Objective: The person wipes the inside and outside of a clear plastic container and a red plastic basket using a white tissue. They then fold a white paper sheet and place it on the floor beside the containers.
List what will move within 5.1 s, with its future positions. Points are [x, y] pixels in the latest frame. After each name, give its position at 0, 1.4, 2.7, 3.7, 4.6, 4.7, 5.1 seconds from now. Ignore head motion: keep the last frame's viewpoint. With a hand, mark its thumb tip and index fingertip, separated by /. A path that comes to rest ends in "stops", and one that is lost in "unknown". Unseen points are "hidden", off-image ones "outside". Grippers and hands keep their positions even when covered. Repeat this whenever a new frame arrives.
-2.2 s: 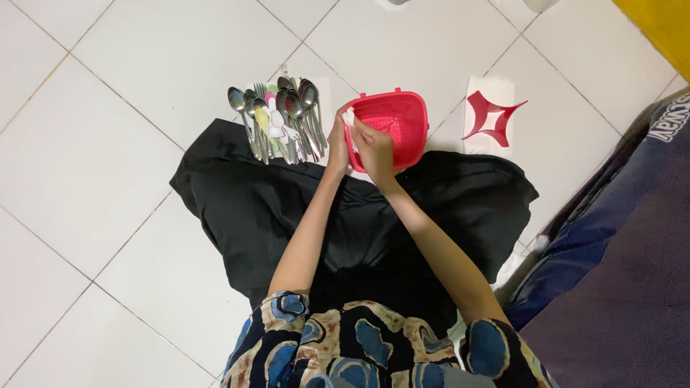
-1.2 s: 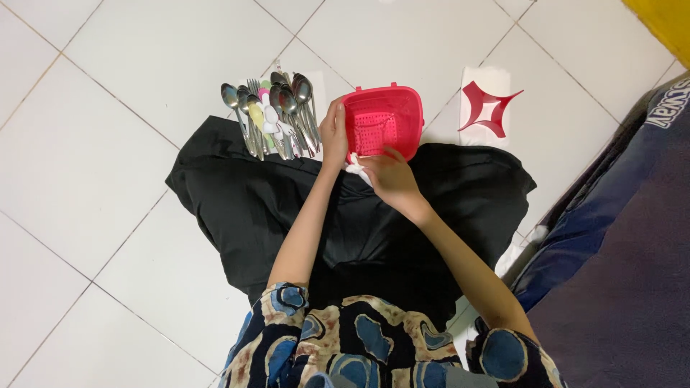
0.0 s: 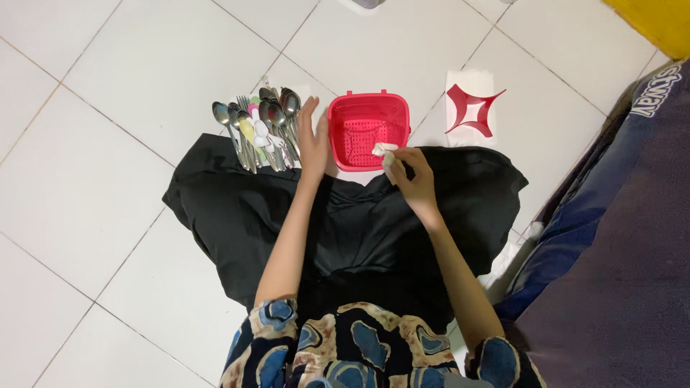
crumpled white tissue: [385, 153] [515, 201] [539, 159] [537, 165] stops
red star-shaped divider: [471, 111] [471, 111] [471, 111] [475, 111] [408, 126] [388, 128] [371, 130]
left hand: [323, 118]/[319, 100] [520, 195]/[530, 194] [517, 139]/[518, 135] [466, 127]/[462, 125] [392, 151]/[393, 150] [374, 155]/[372, 156] [356, 156]/[353, 154]
right hand: [389, 162]/[389, 154] [529, 218]/[534, 208] [542, 162]/[552, 154] [484, 135]/[485, 131] [432, 147]/[433, 148] [413, 152]/[415, 154] [391, 155]/[394, 155]

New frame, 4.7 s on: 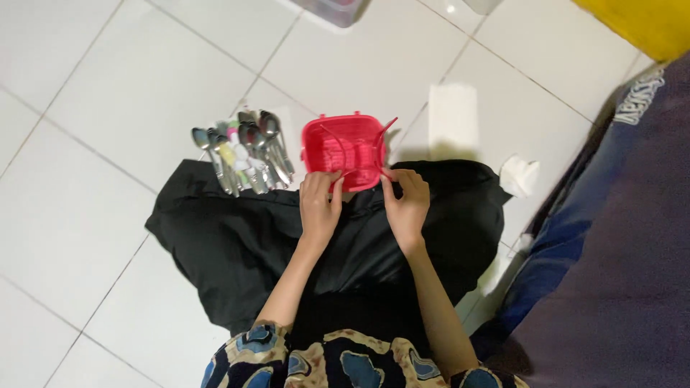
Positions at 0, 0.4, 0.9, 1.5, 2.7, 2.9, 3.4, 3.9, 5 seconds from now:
red star-shaped divider: [357, 149] [342, 151] [343, 148] stops
left hand: [343, 178]/[341, 178] [328, 177]/[325, 176] [328, 173]/[326, 170] [327, 168]/[325, 165] [329, 176]/[327, 170] [329, 177]/[326, 175] [331, 177]/[322, 166] [332, 173]/[326, 173] [336, 171]/[328, 166]
right hand: [382, 173]/[383, 175] [363, 175]/[365, 175] [364, 171]/[367, 170] [365, 167]/[368, 169] [369, 171]/[372, 171] [367, 170]/[371, 172] [362, 174]/[367, 168] [369, 172]/[370, 168] [366, 170]/[369, 157]

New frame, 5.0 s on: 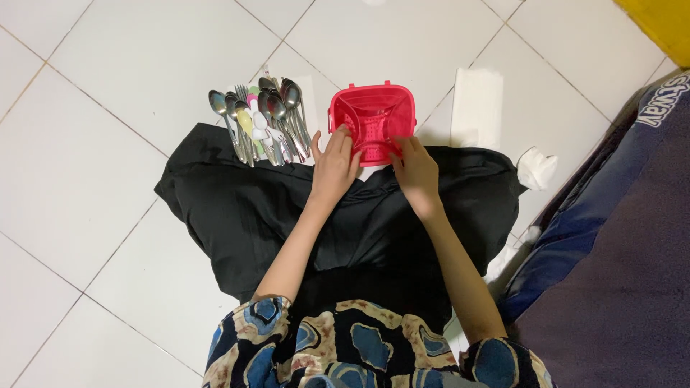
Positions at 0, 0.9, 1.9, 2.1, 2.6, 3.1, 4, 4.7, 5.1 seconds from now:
left hand: [360, 151]/[352, 145] [356, 145]/[349, 149] [354, 145]/[346, 144] [354, 145]/[348, 146] [355, 144]/[347, 144] [355, 144]/[343, 135] [358, 150]/[346, 98] [421, 102]/[417, 56] [473, 36]/[468, 14]
right hand: [390, 151]/[395, 139] [386, 146]/[391, 142] [387, 150]/[387, 139] [390, 150]/[390, 138] [390, 146]/[389, 136] [387, 146]/[396, 135] [374, 141]/[385, 99] [418, 104]/[436, 69] [482, 38]/[498, 27]

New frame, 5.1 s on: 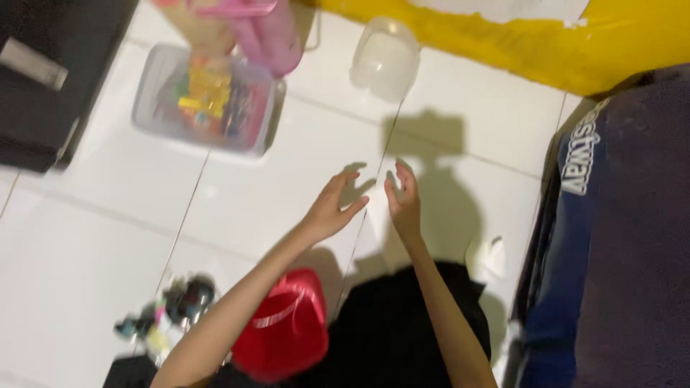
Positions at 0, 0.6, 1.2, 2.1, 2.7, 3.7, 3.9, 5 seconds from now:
clear plastic container: [386, 59] [386, 59] [403, 72] [400, 203] [350, 210] [344, 209] stops
stack of folded white tissue sheets: [415, 235] [415, 235] [415, 235] [415, 235] [415, 235] [414, 231] [413, 228] [406, 221]
left hand: [368, 201]/[358, 174] [385, 120]/[370, 103] [385, 115]/[367, 89] [377, 259]/[363, 225] [331, 243]/[317, 232] [348, 241]/[335, 221] [387, 256]/[374, 238] [422, 236]/[414, 234]
right hand: [386, 181]/[399, 165] [410, 123]/[428, 110] [412, 121]/[428, 104] [441, 245]/[443, 216] [391, 230]/[385, 213] [422, 227]/[422, 219] [430, 232]/[431, 229] [427, 230]/[434, 228]

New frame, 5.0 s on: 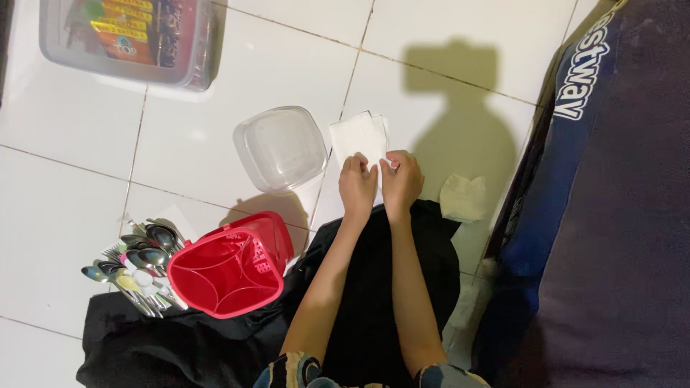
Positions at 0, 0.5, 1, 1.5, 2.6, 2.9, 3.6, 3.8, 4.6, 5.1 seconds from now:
stack of folded white tissue sheets: [361, 151] [361, 152] [359, 153] [368, 150] [351, 165] [351, 163] [356, 158] stops
left hand: [375, 167]/[366, 166] [370, 167]/[367, 169] [364, 167]/[359, 165] [364, 166]/[359, 162] [299, 183]/[300, 182] [294, 184]/[295, 183] [316, 183]/[315, 182] [325, 178]/[325, 180] [347, 162]/[337, 151] [324, 172]/[315, 161]
right hand: [382, 161]/[388, 157] [381, 159]/[387, 157] [379, 156]/[381, 154] [363, 159]/[371, 146] [377, 151]/[378, 151] [382, 148]/[380, 148] [381, 148]/[377, 149] [377, 149]/[374, 150] [372, 148]/[364, 151] [397, 147]/[393, 151]

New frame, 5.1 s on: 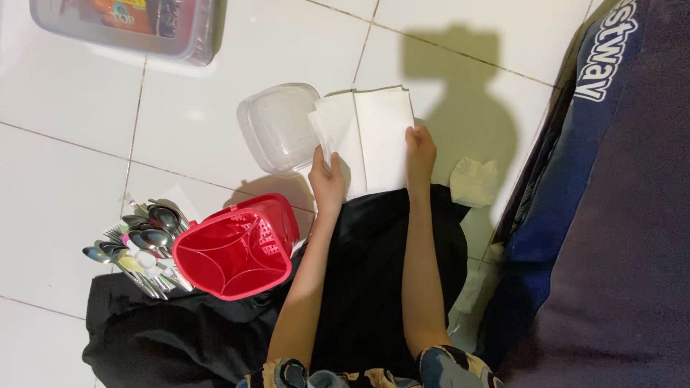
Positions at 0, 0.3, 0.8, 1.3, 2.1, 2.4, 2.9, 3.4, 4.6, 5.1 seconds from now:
left hand: [334, 153]/[325, 141] [336, 157]/[327, 151] [345, 163]/[330, 156] [370, 156]/[360, 136] [352, 156]/[347, 144] [352, 157]/[347, 145] [351, 156]/[347, 146] [353, 157]/[347, 146] [337, 172]/[326, 166] [340, 170]/[336, 169]
right hand: [410, 128]/[405, 133] [419, 126]/[414, 126] [404, 125]/[406, 124] [371, 146]/[373, 137] [400, 139]/[411, 130] [406, 141]/[414, 135] [406, 141]/[409, 141] [405, 140]/[408, 142] [393, 145]/[386, 137] [390, 154]/[390, 140]

